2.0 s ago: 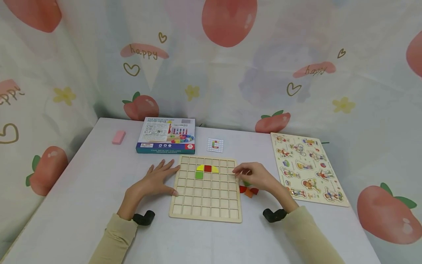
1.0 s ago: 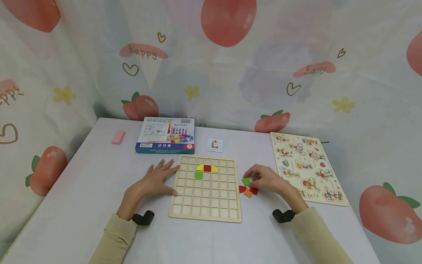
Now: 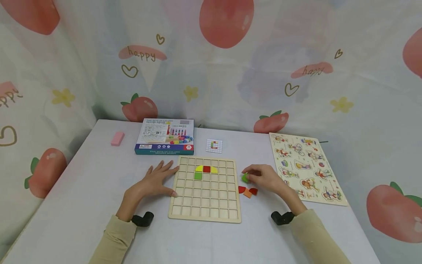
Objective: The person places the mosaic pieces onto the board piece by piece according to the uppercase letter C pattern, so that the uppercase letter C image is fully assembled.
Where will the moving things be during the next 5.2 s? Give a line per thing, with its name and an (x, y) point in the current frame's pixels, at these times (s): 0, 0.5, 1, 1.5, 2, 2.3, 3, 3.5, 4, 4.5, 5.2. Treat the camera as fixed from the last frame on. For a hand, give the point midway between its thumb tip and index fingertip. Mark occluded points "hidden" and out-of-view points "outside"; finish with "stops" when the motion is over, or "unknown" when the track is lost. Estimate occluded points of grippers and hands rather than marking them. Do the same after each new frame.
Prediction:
green square mosaic piece: (245, 178) (242, 177) (234, 177) (227, 176) (219, 176) (214, 177) (203, 179) (198, 182) stops
right hand: (252, 175) (250, 173) (242, 176) (235, 176) (227, 176) (223, 178) (212, 180) (206, 182) (205, 183) (206, 184) (224, 181)

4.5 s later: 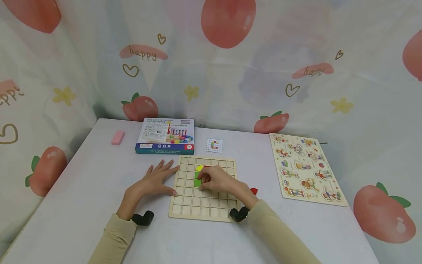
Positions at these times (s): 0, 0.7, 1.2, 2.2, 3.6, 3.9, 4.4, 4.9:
red quarter-circle mosaic piece: (241, 190) (241, 190) (241, 190) (242, 189) (233, 189) (227, 189) (220, 187) (210, 187)
right hand: (206, 184) (224, 181) (242, 183) (247, 189) (240, 186) (235, 187) (227, 186) (217, 185)

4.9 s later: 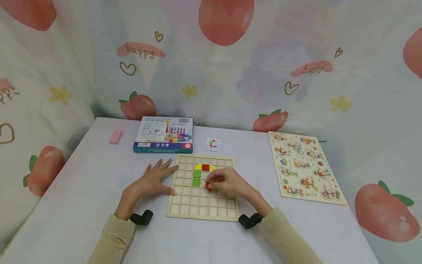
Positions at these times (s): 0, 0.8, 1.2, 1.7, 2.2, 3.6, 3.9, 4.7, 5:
red quarter-circle mosaic piece: (208, 186) (196, 189) stops
right hand: (215, 184) (203, 186) (203, 187) (202, 190) (208, 188) (243, 183) (248, 187) (251, 195) (251, 193)

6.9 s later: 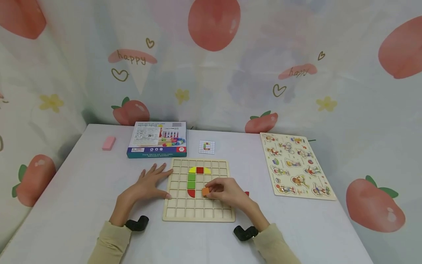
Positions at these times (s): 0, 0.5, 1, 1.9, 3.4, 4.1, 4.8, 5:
right hand: (214, 192) (208, 194) (207, 194) (220, 193) (254, 193) (254, 194) (250, 191) (249, 190)

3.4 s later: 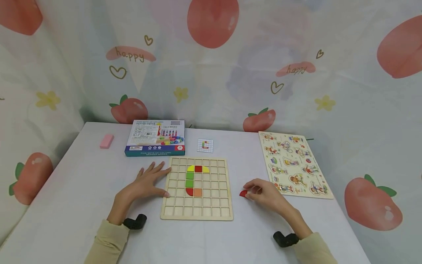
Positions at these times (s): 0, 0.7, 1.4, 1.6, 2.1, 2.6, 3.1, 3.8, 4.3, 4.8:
red quarter-circle mosaic piece: (243, 193) (244, 193) (243, 191) (242, 190) (239, 189) (230, 189) (223, 189) (212, 192) (208, 192) (205, 192)
right hand: (252, 192) (253, 193) (248, 190) (247, 189) (244, 189) (238, 187) (229, 188) (219, 191) (216, 190) (213, 189)

